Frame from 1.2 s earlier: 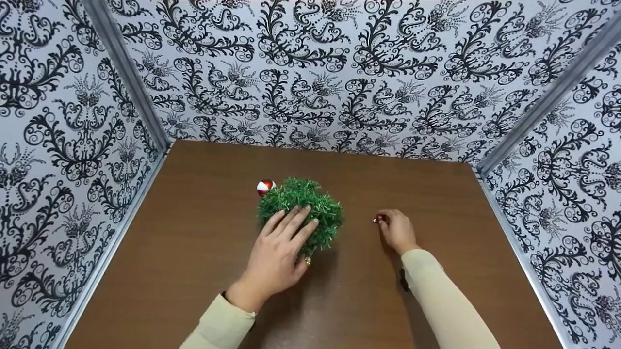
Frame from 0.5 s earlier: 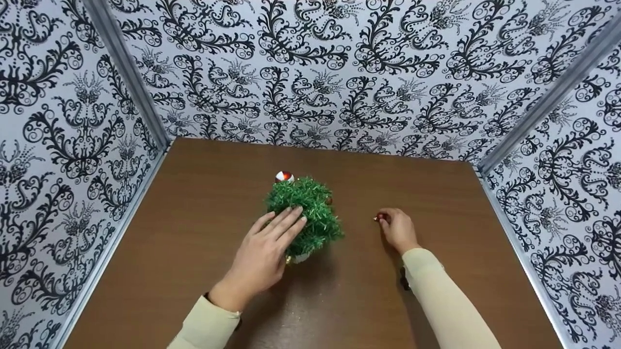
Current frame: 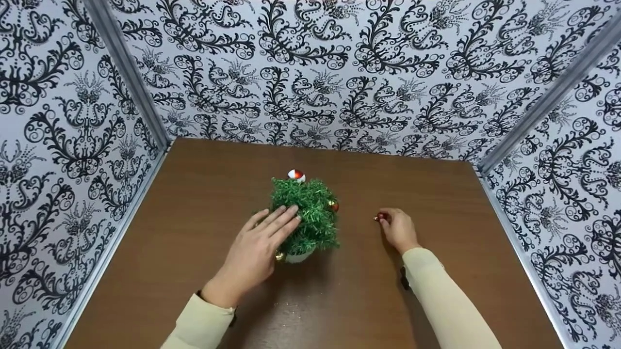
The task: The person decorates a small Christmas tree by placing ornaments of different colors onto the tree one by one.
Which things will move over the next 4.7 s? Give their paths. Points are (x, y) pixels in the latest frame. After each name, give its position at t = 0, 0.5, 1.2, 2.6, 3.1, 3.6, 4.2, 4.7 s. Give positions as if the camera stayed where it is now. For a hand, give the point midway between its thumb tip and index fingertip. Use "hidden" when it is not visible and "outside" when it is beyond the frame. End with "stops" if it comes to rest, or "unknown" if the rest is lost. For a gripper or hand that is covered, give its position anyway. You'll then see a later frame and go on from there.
small red ball ornament: (381, 217) (381, 217) (379, 219) (325, 254) (324, 255) (319, 260) hidden hidden
left hand: (285, 234) (287, 234) (290, 235) (310, 256) (309, 254) (304, 255) (308, 254) (305, 249)
right hand: (383, 217) (383, 218) (381, 220) (328, 259) (327, 259) (322, 262) (313, 260) (319, 250)

